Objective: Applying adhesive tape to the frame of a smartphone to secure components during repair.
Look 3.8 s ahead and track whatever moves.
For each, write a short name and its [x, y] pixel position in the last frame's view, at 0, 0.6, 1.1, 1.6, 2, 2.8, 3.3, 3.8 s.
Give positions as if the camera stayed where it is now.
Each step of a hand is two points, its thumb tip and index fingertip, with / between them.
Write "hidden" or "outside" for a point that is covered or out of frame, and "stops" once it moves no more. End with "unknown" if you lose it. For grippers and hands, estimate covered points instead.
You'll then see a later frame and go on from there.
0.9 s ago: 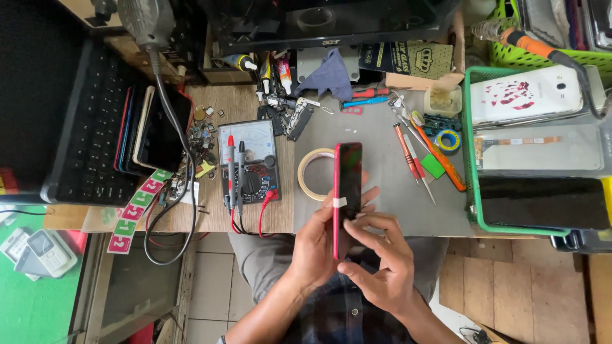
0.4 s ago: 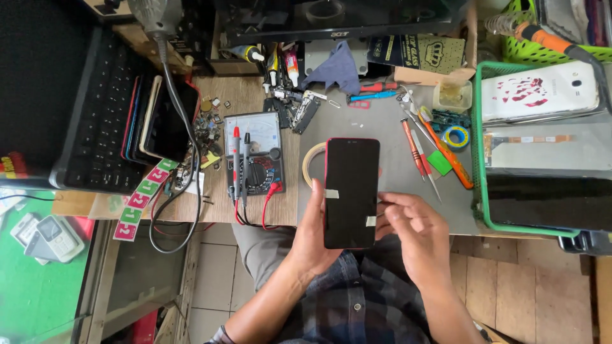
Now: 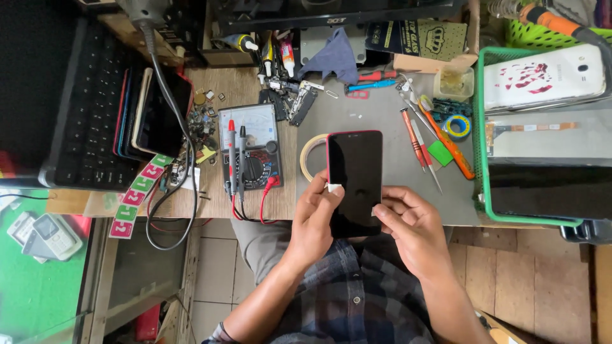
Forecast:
red-framed smartphone with tape strips: [355, 183] [355, 186] [353, 191] [345, 187] [62, 147] [161, 111] [162, 111] [157, 103]
left hand: [338, 186]/[348, 168] [342, 189]/[347, 174] [338, 192]/[343, 184] [337, 212]/[324, 198] [92, 173]/[44, 157] [160, 119]/[147, 104] [166, 119]/[141, 102] [160, 130]/[132, 118]
right hand: [379, 209]/[378, 191] [371, 228]/[377, 191] [380, 218]/[380, 201] [369, 221]/[371, 194] [369, 197]/[368, 176] [370, 197]/[366, 180] stops

